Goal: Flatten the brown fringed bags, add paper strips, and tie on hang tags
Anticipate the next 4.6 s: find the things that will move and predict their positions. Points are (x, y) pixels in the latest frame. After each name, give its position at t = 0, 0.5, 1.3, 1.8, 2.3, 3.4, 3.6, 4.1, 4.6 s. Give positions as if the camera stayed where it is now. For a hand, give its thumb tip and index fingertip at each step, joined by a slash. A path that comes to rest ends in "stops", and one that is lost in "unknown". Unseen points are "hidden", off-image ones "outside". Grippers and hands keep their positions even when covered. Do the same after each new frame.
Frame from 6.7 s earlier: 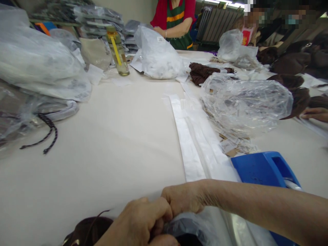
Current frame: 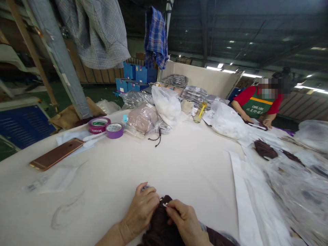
brown fringed bag: (172, 231) (164, 225) (158, 218) (158, 216) (156, 214) (156, 217) (154, 216) (152, 217) (150, 216)
hang tag with white string: hidden hidden (186, 218) (183, 212) (183, 211) hidden hidden (183, 197) (180, 194)
left hand: (154, 200)/(158, 207) (153, 194)/(156, 199) (149, 187)/(154, 194) (150, 186)/(154, 194) (152, 185)/(156, 190) (149, 197)/(151, 207) (142, 199)/(142, 211) (140, 194)/(140, 205) (138, 194)/(138, 202)
right hand: (167, 208)/(164, 213) (170, 199)/(165, 205) (165, 188)/(159, 194) (166, 187)/(160, 194) (163, 188)/(157, 195) (158, 189)/(157, 195) (160, 188)/(157, 190) (156, 192)/(154, 197) (153, 194)/(151, 198)

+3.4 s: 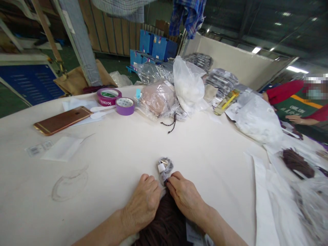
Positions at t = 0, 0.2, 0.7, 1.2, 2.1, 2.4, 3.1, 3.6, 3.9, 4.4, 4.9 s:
brown fringed bag: (169, 226) (167, 226) (165, 229) (165, 229) (174, 223) (186, 237) (186, 237) (186, 237) (186, 237) (186, 237) (183, 231)
hang tag with white string: hidden hidden (201, 203) (198, 198) (188, 186) (191, 192) (197, 201) (165, 213) (161, 204) (153, 196) (122, 193)
left hand: (158, 190)/(158, 202) (150, 192)/(148, 204) (149, 186)/(147, 197) (146, 185)/(145, 194) (159, 190)/(158, 190) (159, 189)/(156, 188) (162, 200)/(161, 197) (158, 235)/(162, 231) (157, 237)/(167, 212) (149, 210)/(152, 206) (110, 203)/(112, 198)
right hand: (169, 182)/(167, 189) (171, 183)/(167, 183) (166, 186)/(163, 191) (163, 187)/(159, 191) (185, 187)/(178, 181) (198, 200)/(180, 184) (190, 197)/(187, 195) (165, 204)/(168, 211) (164, 201)/(163, 210) (164, 221)/(157, 213) (188, 202)/(183, 198)

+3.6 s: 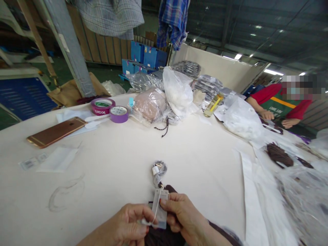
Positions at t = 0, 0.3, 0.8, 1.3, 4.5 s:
brown fringed bag: (177, 232) (177, 232) (177, 232) (175, 220) (216, 238)
hang tag with white string: (160, 208) (156, 201) (149, 195) (119, 197) (136, 195)
left hand: (153, 226)/(158, 225) (152, 228)/(163, 209) (146, 208)/(149, 206) (108, 206)/(110, 202) (180, 243)/outside
right hand: (160, 200)/(164, 208) (159, 198)/(159, 207) (159, 215)/(153, 211) (181, 197)/(177, 195) (195, 232)/(190, 243)

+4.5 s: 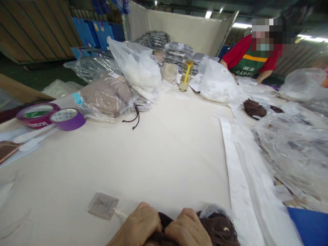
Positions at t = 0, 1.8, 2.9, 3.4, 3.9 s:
brown fringed bag: (182, 232) (182, 245) outside outside outside
right hand: (169, 224)/(165, 239) (166, 224)/(163, 225) outside/(179, 226) outside outside

